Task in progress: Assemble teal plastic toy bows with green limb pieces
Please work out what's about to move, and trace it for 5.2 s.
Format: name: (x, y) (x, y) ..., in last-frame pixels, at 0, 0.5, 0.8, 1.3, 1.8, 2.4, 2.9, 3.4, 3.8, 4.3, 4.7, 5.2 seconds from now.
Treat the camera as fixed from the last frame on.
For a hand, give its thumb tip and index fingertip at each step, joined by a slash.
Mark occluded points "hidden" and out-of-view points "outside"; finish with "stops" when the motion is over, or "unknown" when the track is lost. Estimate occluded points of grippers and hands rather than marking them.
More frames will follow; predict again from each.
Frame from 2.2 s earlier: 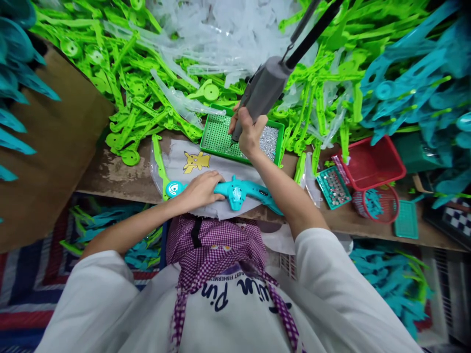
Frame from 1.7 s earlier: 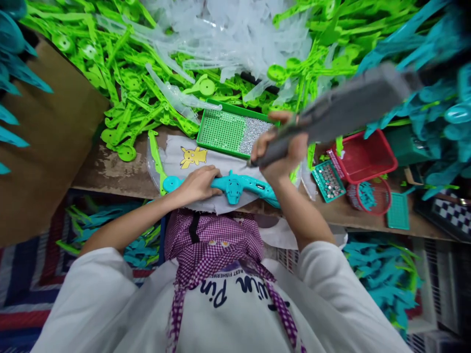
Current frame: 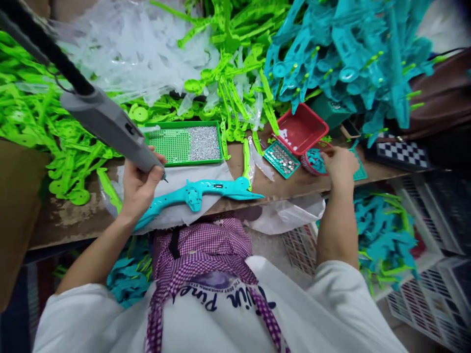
grey electric screwdriver: (112, 127) (89, 139) (82, 149) (72, 124) (83, 75) (103, 91) stops
small teal battery cover: hidden hidden hidden hidden (304, 154) (222, 185) (221, 179) (215, 190) (215, 190) (215, 190) hidden hidden
left hand: (164, 168)/(151, 150) (155, 175)/(131, 162) (158, 188)/(135, 177) (151, 171)/(123, 162) (155, 138)/(129, 132) (214, 191)/(219, 188) (202, 193)/(199, 175) (195, 204)/(192, 187) (194, 204)/(191, 187) (194, 205)/(191, 188) (191, 209)/(193, 190) (191, 207)/(193, 193)
right hand: (318, 153)/(319, 153) (312, 160)/(319, 160) (312, 159)/(316, 161) (311, 160)/(315, 159) (301, 148)/(303, 145) (223, 177)/(218, 178) (215, 174)/(216, 176) (213, 191)/(215, 194) (214, 194)/(216, 196) (215, 192)/(214, 185) (236, 195)/(235, 190) (237, 207)/(233, 194)

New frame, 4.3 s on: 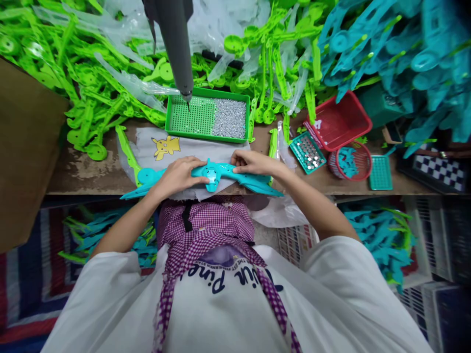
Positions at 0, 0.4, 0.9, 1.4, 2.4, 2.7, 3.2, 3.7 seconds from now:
left hand: (210, 181)/(209, 163) (206, 184)/(210, 165) (205, 182)/(209, 168) (189, 183)/(189, 163) (140, 174)/(137, 173) (139, 169)/(141, 163) (147, 168)/(146, 166) (152, 166)/(149, 161)
right hand: (233, 172)/(233, 165) (257, 178)/(256, 174) (252, 191)/(249, 177) (239, 195)/(239, 175) (203, 183)/(184, 177) (204, 180)/(187, 172) (206, 178)/(189, 170) (194, 178)/(188, 165)

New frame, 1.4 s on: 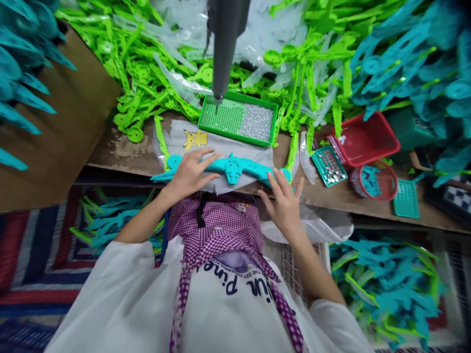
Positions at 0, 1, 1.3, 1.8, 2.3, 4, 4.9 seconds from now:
teal toy bow with green limbs: (233, 169) (237, 170) (240, 167) (240, 165) (242, 164) (244, 165) (240, 168)
left hand: (213, 172)/(216, 153) (171, 156)/(167, 157) (170, 152)/(172, 148) (177, 153)/(177, 151) (182, 151)/(179, 148) unknown
right hand: (258, 191)/(262, 171) (223, 176)/(208, 167) (226, 174)/(211, 162) (227, 172)/(213, 161) (219, 168)/(214, 155) (193, 178)/(187, 165) (176, 157)/(189, 166)

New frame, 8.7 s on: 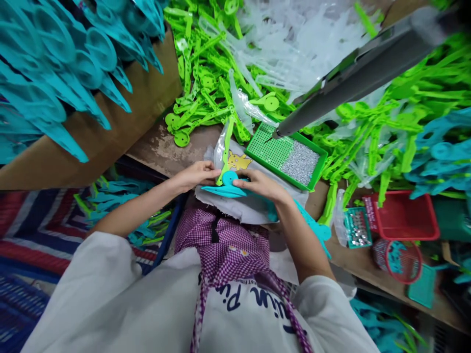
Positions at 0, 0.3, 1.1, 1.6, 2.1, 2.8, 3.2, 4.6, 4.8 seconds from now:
grey electric screwdriver: (364, 71) (364, 71) (377, 85) (347, 75) (345, 81) (394, 77) (312, 153) (362, 91) (357, 90)
teal toy bow with green limbs: (271, 202) (272, 204) (280, 205) (280, 203) (281, 203) (280, 203) (278, 201) stops
left hand: (225, 174)/(215, 174) (229, 179)/(221, 176) (233, 178)/(231, 165) (229, 180)/(227, 167) (230, 179)/(227, 166) (230, 177)/(227, 167) (232, 180)/(230, 168) (207, 194)/(207, 190) (208, 194)/(208, 189)
right hand: (231, 184)/(227, 180) (229, 186)/(230, 183) (311, 104)/(310, 99) (321, 74)/(297, 88) (317, 81)/(295, 93) (367, 80)/(329, 79) (258, 167)/(246, 161) (331, 90)/(315, 102) (329, 91)/(311, 99)

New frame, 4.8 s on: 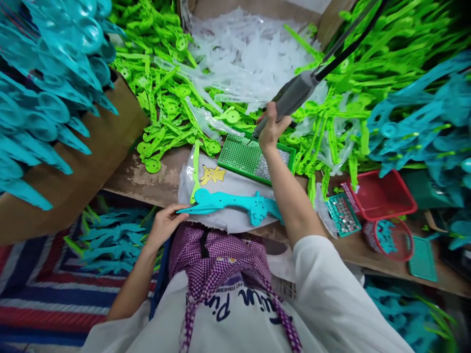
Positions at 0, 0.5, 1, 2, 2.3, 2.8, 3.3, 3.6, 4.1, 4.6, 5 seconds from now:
grey electric screwdriver: (289, 100) (287, 99) (339, 107) (209, 182) (277, 171) (296, 101) (289, 100) (288, 99) (329, 97) (268, 177) (251, 184)
left hand: (189, 213)/(190, 208) (189, 211)/(190, 207) (188, 207)/(187, 204) (189, 206)/(190, 204) (186, 206)/(188, 201) (185, 205)/(184, 202) (184, 204)/(181, 206) (185, 206)/(179, 210) (195, 212)/(187, 198) (219, 208)/(221, 194) (223, 206)/(220, 195)
right hand: (272, 103)/(264, 110) (269, 103)/(260, 110) (310, 112)/(288, 112) (174, 205)/(187, 198) (239, 183)/(224, 167) (276, 106)/(267, 114) (271, 104)/(263, 112) (269, 104)/(262, 114) (298, 103)/(280, 100) (240, 193)/(227, 182) (219, 199)/(221, 195)

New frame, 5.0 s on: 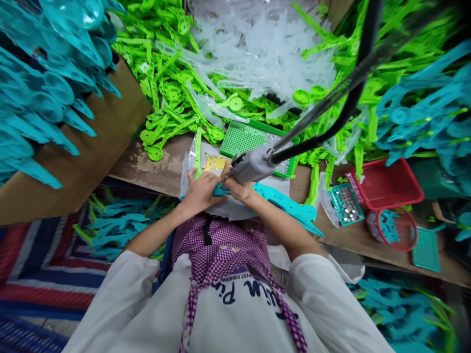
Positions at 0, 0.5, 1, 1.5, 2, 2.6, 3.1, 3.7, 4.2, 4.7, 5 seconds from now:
grey electric screwdriver: (252, 167) (295, 84) (284, 78) (283, 78) (344, 76) (264, 159) (260, 158) (274, 72) (273, 71) (361, 161) (381, 183)
left hand: (224, 193)/(221, 183) (220, 195)/(222, 180) (224, 192)/(225, 183) (226, 194)/(226, 182) (228, 192)/(226, 183) (226, 192)/(227, 183) (227, 191)/(226, 184) (227, 192)/(223, 185) (227, 192)/(223, 185) (229, 194)/(230, 184) (235, 196)/(240, 185)
right hand: (219, 180)/(222, 180) (271, 89)/(264, 100) (264, 82)/(256, 93) (264, 82)/(258, 97) (302, 94)/(280, 101) (238, 172)/(233, 162) (236, 168)/(234, 163) (254, 76)/(248, 90) (256, 72)/(250, 89) (322, 166)/(303, 157) (338, 186)/(317, 172)

